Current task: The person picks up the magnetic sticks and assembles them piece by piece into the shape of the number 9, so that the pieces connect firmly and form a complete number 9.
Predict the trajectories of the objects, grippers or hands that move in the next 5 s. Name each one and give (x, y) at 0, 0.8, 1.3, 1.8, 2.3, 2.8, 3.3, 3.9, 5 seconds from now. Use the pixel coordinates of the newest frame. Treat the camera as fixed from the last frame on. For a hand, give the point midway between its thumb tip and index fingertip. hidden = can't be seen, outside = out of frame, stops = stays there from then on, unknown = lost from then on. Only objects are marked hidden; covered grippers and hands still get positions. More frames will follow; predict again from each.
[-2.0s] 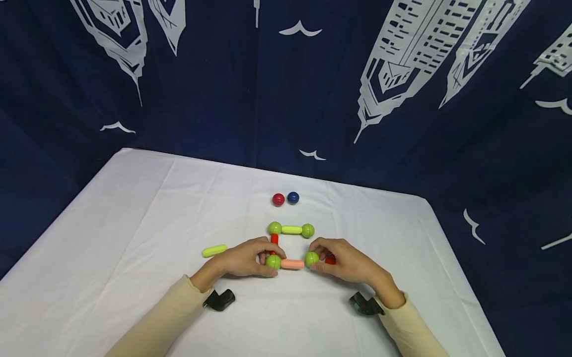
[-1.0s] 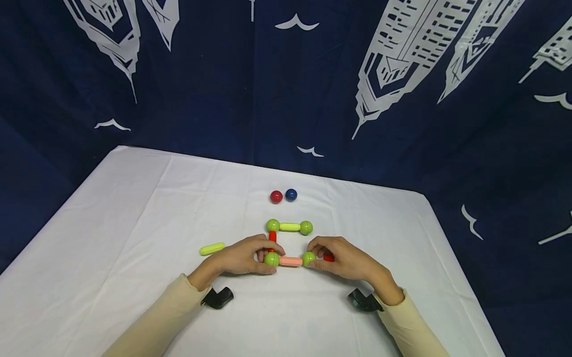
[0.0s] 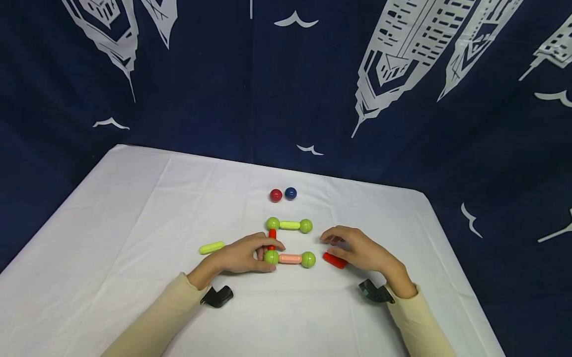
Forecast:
red magnetic stick: hidden (337, 246) (328, 235) (315, 235) (308, 240) stops
red magnetic stick: (334, 261) (334, 261) (334, 261) (334, 261) (334, 261) (334, 261) (334, 261) (334, 262) (318, 275)
right hand: (330, 246) (337, 247) (332, 231) (321, 229) (314, 234) (317, 232) (320, 234) (333, 252) (321, 266)

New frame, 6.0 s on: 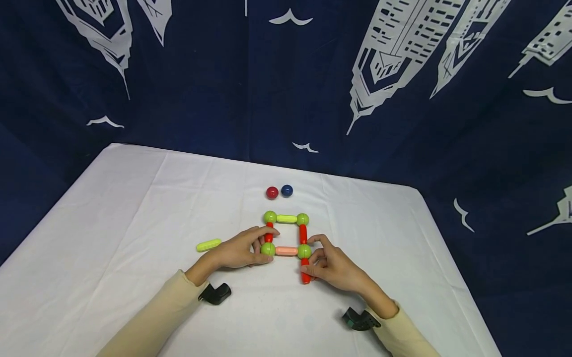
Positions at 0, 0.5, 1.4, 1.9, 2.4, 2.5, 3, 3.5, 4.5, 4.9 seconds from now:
blue magnetic ball: (287, 190) (287, 190) (287, 190) (287, 193) (293, 198) (296, 200) (315, 210) (316, 244) (308, 289) (308, 290)
right hand: (310, 257) (313, 255) (300, 194) (294, 193) (299, 199) (302, 200) (317, 211) (319, 246) (312, 296) (311, 296)

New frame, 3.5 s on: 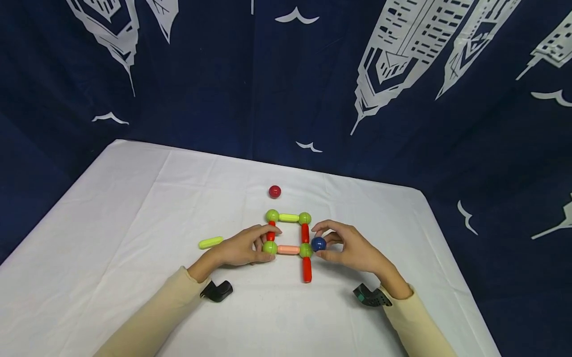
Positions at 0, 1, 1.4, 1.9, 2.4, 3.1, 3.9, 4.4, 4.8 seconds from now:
blue magnetic ball: (318, 244) (310, 289) (310, 289) (309, 285) (308, 281) stops
left hand: (284, 247) (284, 246) (285, 246) (284, 243) (282, 238) (282, 238) (275, 233) (234, 234) (222, 244)
right hand: (321, 245) (313, 295) (312, 295) (309, 287) (308, 280) (312, 262) (309, 243) stops

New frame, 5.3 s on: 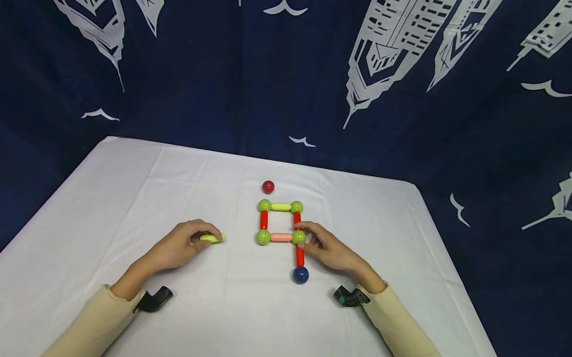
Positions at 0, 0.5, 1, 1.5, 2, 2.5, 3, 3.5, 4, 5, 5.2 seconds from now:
yellow-green magnetic stick: (211, 238) (244, 254) (269, 265) (279, 272) stops
left hand: (222, 242) (252, 255) (277, 268) (287, 276) (288, 278) (284, 276) (284, 276) (284, 275) (266, 225) (275, 184) (274, 187)
right hand: (303, 237) (303, 237) (304, 237) (304, 237) (304, 237) (305, 237) (304, 257) (299, 278) stops

